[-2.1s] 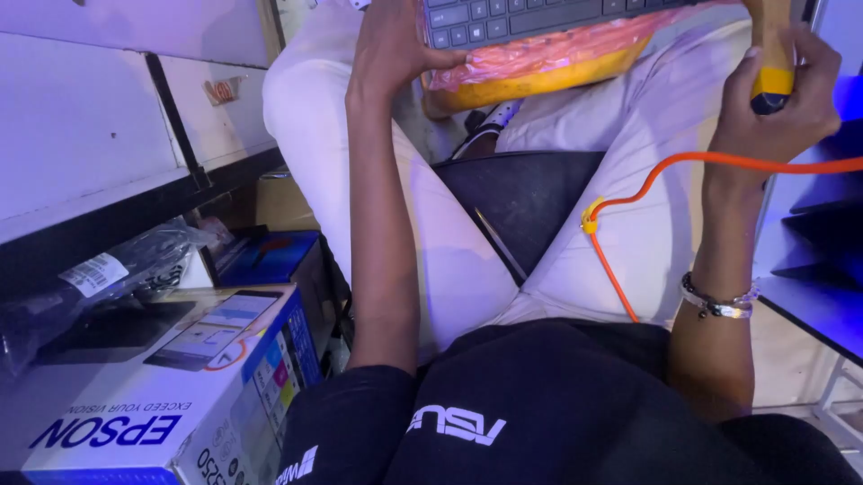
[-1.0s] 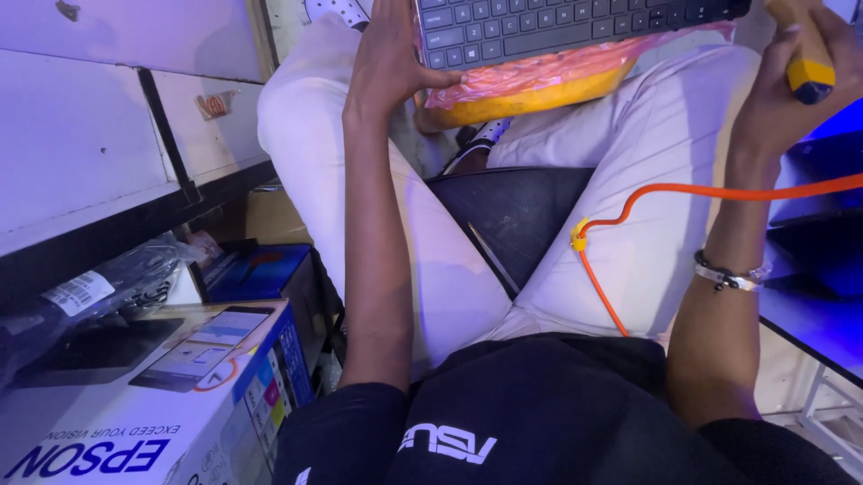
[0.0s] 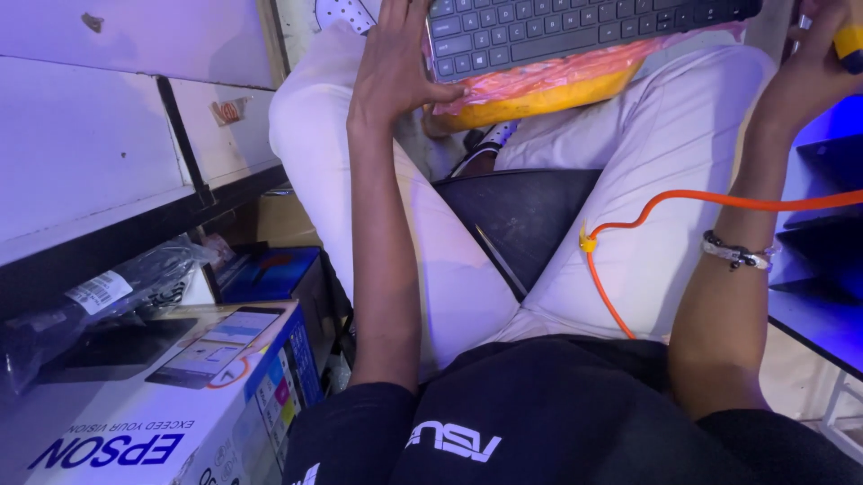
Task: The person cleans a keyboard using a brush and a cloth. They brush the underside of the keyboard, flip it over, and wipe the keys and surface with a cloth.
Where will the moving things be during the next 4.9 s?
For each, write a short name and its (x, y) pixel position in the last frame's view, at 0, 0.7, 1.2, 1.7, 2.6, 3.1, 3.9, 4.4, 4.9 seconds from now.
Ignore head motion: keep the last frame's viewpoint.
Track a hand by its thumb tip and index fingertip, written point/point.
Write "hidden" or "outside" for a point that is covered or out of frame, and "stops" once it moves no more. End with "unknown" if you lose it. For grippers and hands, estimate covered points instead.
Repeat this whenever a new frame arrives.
laptop keyboard with black keys and silver back: (591, 20) (588, 17) (597, 17) (597, 12) (578, 16) (577, 18) (580, 29) (574, 33) (575, 37)
paintbrush with wooden, yellow-tipped handle: (847, 38) (793, 5) (827, 27) (841, 33) (774, 25) (781, 23) (780, 23) (626, 58) (584, 48)
left hand: (469, 86)/outside (468, 103)/(446, 14) (475, 99)/(453, 20) (475, 75)/(440, 4) (466, 8)/outside outside/(416, 40) outside outside/(419, 35) outside/(415, 44)
right hand: (841, 7)/(821, 10) outside outside outside outside outside outside (647, 67)/(658, 30) (572, 53)/(578, 28)

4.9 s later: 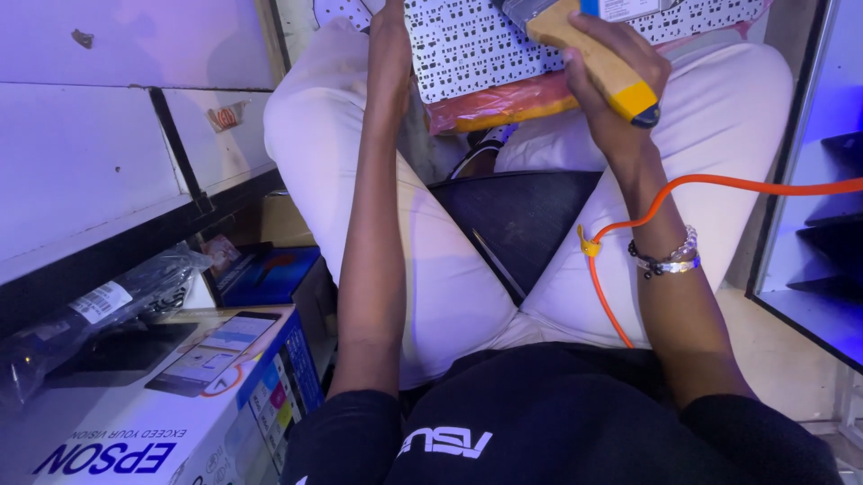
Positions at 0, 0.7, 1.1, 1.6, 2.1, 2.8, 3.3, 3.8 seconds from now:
laptop keyboard with black keys and silver back: (573, 30) (575, 31) (579, 29) (584, 27) (546, 30) outside (525, 6) (540, 3)
paintbrush with wooden, yellow-tipped handle: (580, 43) (562, 106) (569, 130) (587, 115) (578, 67) outside outside outside
left hand: outside/(405, 41) outside/(402, 41) outside/(407, 37) outside/(422, 14) outside/(422, 18) outside outside/(416, 5) outside
right hand: (567, 49)/(573, 22) (557, 114)/(561, 93) (567, 138)/(569, 121) (586, 113)/(585, 106) (547, 42)/(562, 30) outside outside outside

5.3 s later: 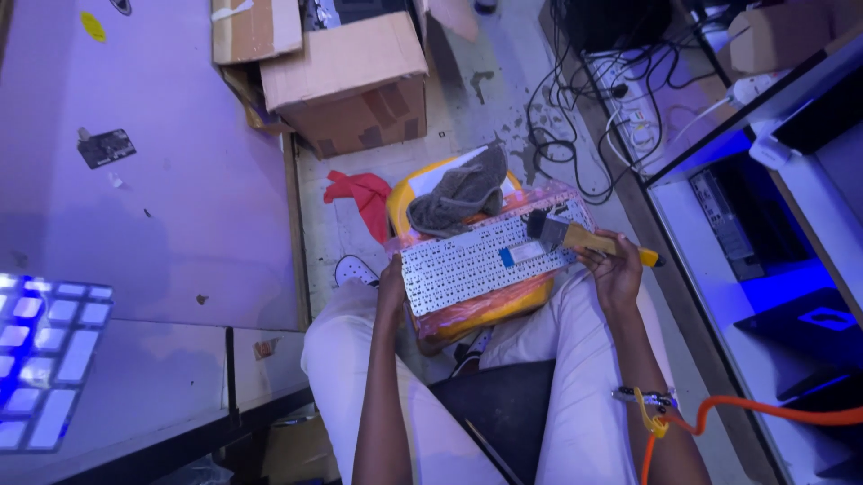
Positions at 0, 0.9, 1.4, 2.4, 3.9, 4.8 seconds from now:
paintbrush with wooden, yellow-tipped handle: (588, 240) (553, 250) (453, 277) (507, 249) (509, 261) (617, 229)
right hand: (623, 235)/(600, 231) (575, 253)/(575, 242) (468, 293)/(460, 280) (523, 275)/(515, 257) (522, 277)/(514, 270) (621, 241)/(616, 231)

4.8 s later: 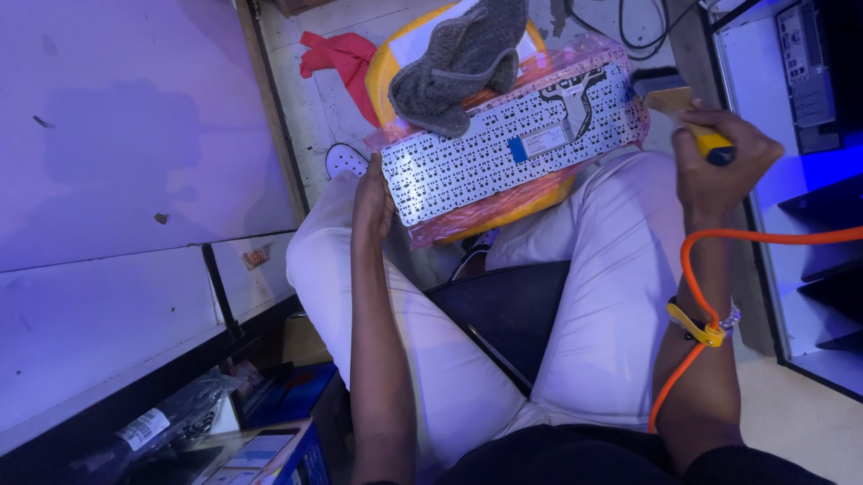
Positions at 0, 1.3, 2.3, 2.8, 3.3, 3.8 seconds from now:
paintbrush with wooden, yellow-tipped handle: (681, 110) (543, 188) (634, 147) (683, 135) (598, 159) (459, 139)
left hand: (376, 153)/(402, 157) (375, 157)/(401, 164) (387, 160)/(400, 160) (391, 152)/(401, 150) (393, 151)/(390, 150) (399, 146)/(399, 142)
right hand: (683, 129)/(678, 113) (503, 189)/(506, 185) (589, 145)/(589, 143) (652, 127)/(663, 114) (548, 170)/(546, 143) (439, 162)/(428, 153)

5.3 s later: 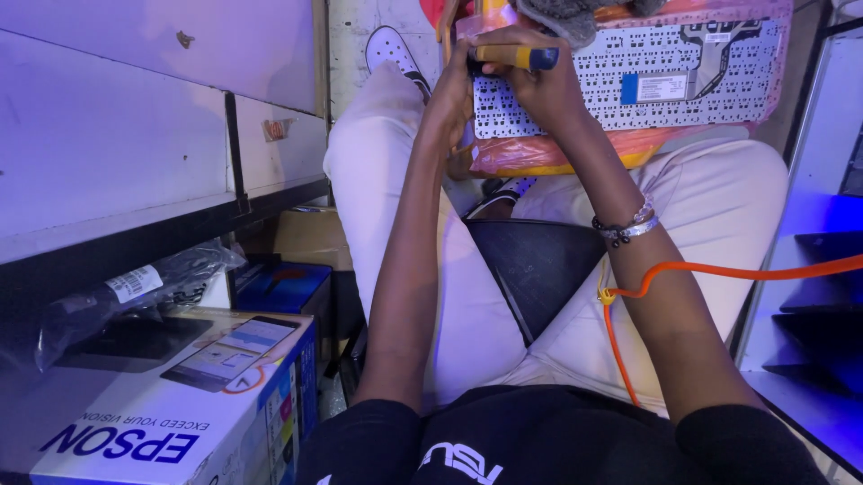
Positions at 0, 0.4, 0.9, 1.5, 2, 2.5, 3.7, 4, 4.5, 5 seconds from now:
paintbrush with wooden, yellow-tipped handle: (510, 55) (544, 43) (550, 32) (529, 38) (536, 47) (508, 48) (556, 123) (573, 98) (708, 48) (505, 47)
left hand: (461, 36)/(474, 41) (468, 40)/(483, 48) (471, 43)/(463, 48) (472, 43)/(469, 47) (471, 43)/(485, 48) (470, 47)/(495, 59) (473, 38)/(496, 48) (475, 43)/(485, 39) (475, 48)/(479, 42) (469, 45)/(496, 53)
right hand: (493, 54)/(477, 43) (510, 52)/(500, 46) (521, 59)/(526, 31) (516, 49)/(529, 14) (512, 70)/(507, 56) (496, 63)/(488, 54) (527, 138)/(513, 127) (531, 111)/(527, 103) (684, 46)/(737, 31) (500, 58)/(490, 58)

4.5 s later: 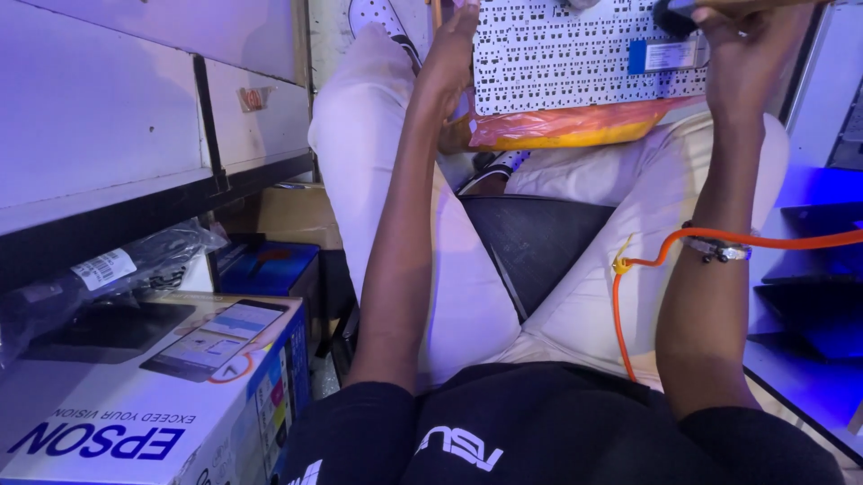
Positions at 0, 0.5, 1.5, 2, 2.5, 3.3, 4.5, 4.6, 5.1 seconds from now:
laptop keyboard with black keys and silver back: (627, 46) (628, 47) (628, 50) (627, 53) (632, 52) (626, 54) (623, 45) (610, 41) (626, 49)
paintbrush with wooden, yellow-tipped handle: (721, 8) (505, 3) (644, 96) (622, 107) (770, 92) (703, 99) outside outside (826, 6)
left hand: (470, 6)/outside (465, 2)/(493, 11) (471, 0)/outside outside/(472, 1) outside (470, 0)/(466, 0) (464, 3)/(496, 11) (469, 32)/(491, 9) (475, 1)/outside
right hand: (695, 5)/outside (499, 16)/(488, 15) (606, 92)/(597, 80) (583, 101)/(573, 91) (709, 79)/(722, 77) (661, 79)/(660, 72) outside outside outside

